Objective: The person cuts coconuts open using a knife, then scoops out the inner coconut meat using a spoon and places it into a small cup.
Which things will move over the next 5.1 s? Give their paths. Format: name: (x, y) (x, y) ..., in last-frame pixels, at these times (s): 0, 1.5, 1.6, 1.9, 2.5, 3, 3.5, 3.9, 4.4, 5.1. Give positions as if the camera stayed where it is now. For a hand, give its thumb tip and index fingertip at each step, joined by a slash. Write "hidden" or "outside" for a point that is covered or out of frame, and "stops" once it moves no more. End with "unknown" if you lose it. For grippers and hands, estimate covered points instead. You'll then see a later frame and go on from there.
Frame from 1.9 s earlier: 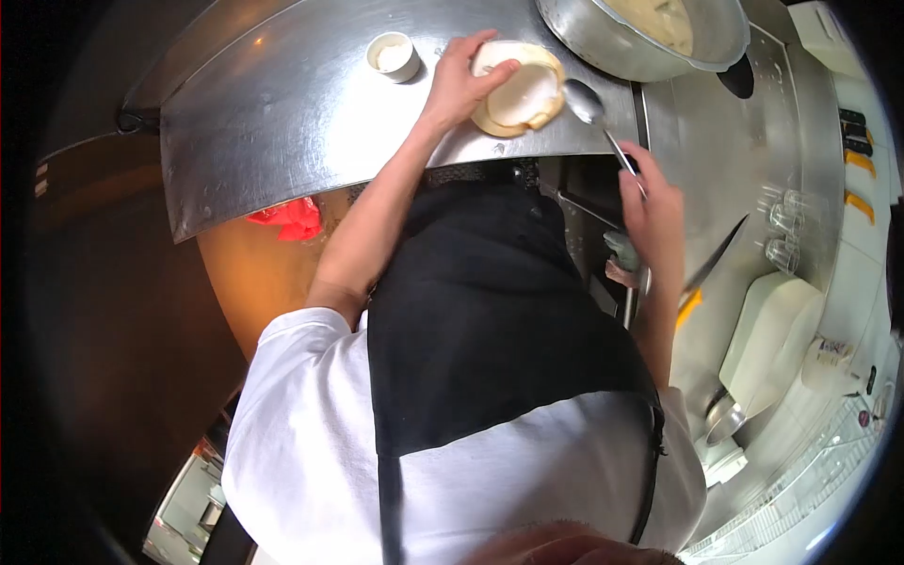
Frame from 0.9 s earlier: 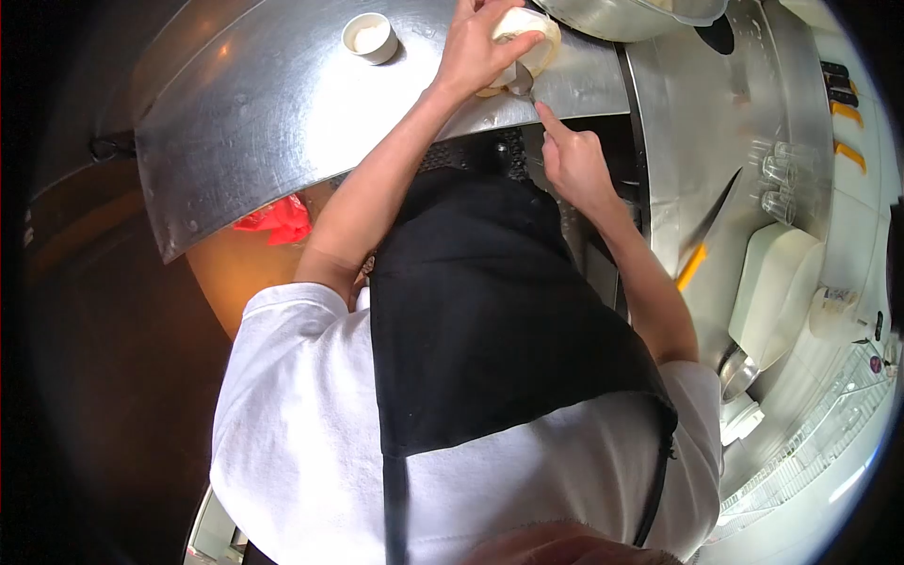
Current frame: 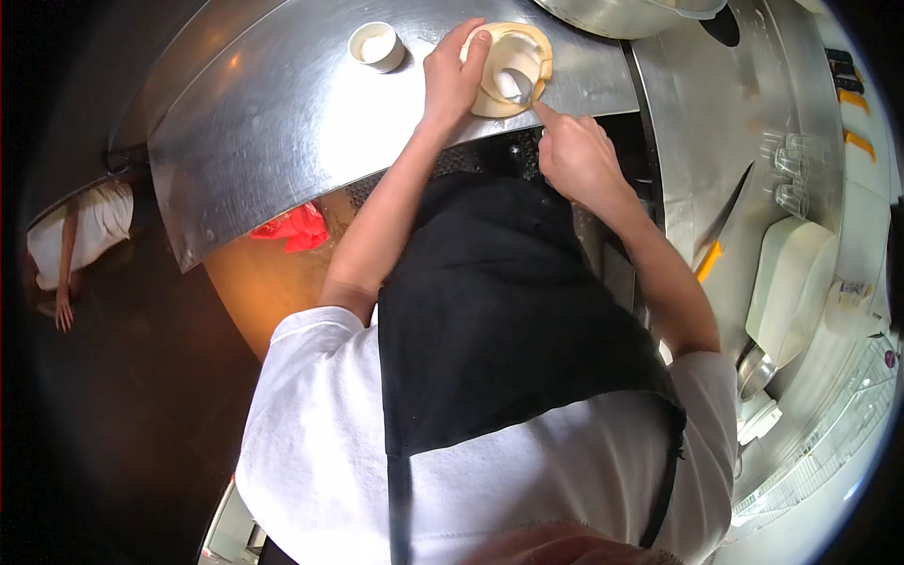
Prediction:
coconut half: (508, 69) outside outside outside outside outside outside outside outside outside
metal spoon: (528, 97) outside outside outside outside outside outside outside outside outside
left hand: (482, 35)/(477, 26) outside outside outside outside outside outside outside outside outside
right hand: (549, 136)/(540, 107) outside outside outside outside outside outside outside outside outside

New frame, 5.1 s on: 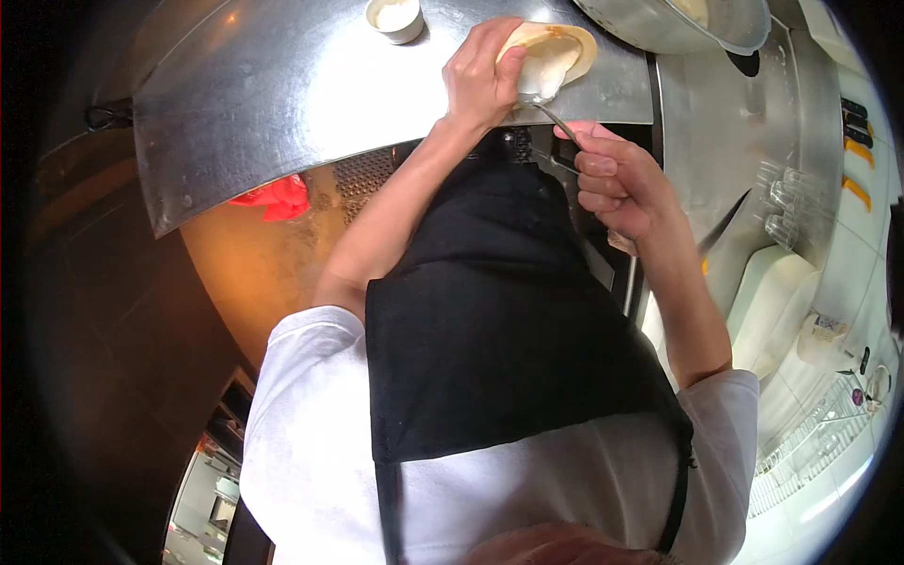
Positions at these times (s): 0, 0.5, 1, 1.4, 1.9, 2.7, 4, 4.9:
coconut half: (544, 59) (529, 63) (535, 70) (528, 64) (518, 54) (508, 42) (467, 36) (530, 45)
metal spoon: (552, 117) (547, 117) (533, 132) (535, 122) (569, 57) (541, 93) outside (557, 74)
left hand: (528, 46)/(519, 24) (504, 54)/(488, 31) (528, 48)/(507, 30) (482, 44)/(475, 32) (458, 30)/(476, 34) (457, 29)/(467, 24) (415, 32)/(359, 0) (493, 31)/(488, 3)
right hand: (585, 134)/(571, 132) (566, 133)/(554, 133) (556, 157)/(531, 137) (572, 146)/(546, 126) (609, 108)/(583, 65) (563, 115)/(542, 90) outside (607, 126)/(582, 82)

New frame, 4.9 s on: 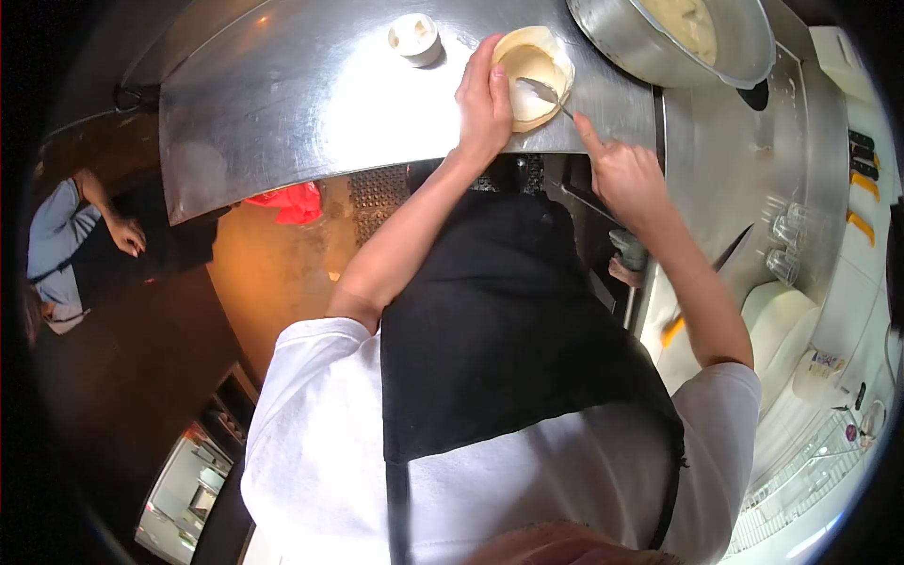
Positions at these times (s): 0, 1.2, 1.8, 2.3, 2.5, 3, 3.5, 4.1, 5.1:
coconut half: (531, 79) (537, 22) (539, 40) (569, 44) (550, 37) (484, 52) (471, 56) (463, 57) (481, 54)
metal spoon: (561, 106) (542, 64) (572, 69) (586, 86) (556, 89) outside outside outside outside
left hand: (501, 62)/(499, 35) outside (501, 22)/(502, 9) (552, 25)/(554, 13) (525, 18)/(526, 7) (447, 40)/(452, 29) (443, 46)/(444, 36) stops
right hand: (605, 157)/(584, 114) (562, 106)/(554, 77) (592, 121)/(588, 85) (604, 129)/(599, 108) (582, 124)/(570, 98) (503, 5)/outside (473, 10)/outside (462, 12)/outside outside

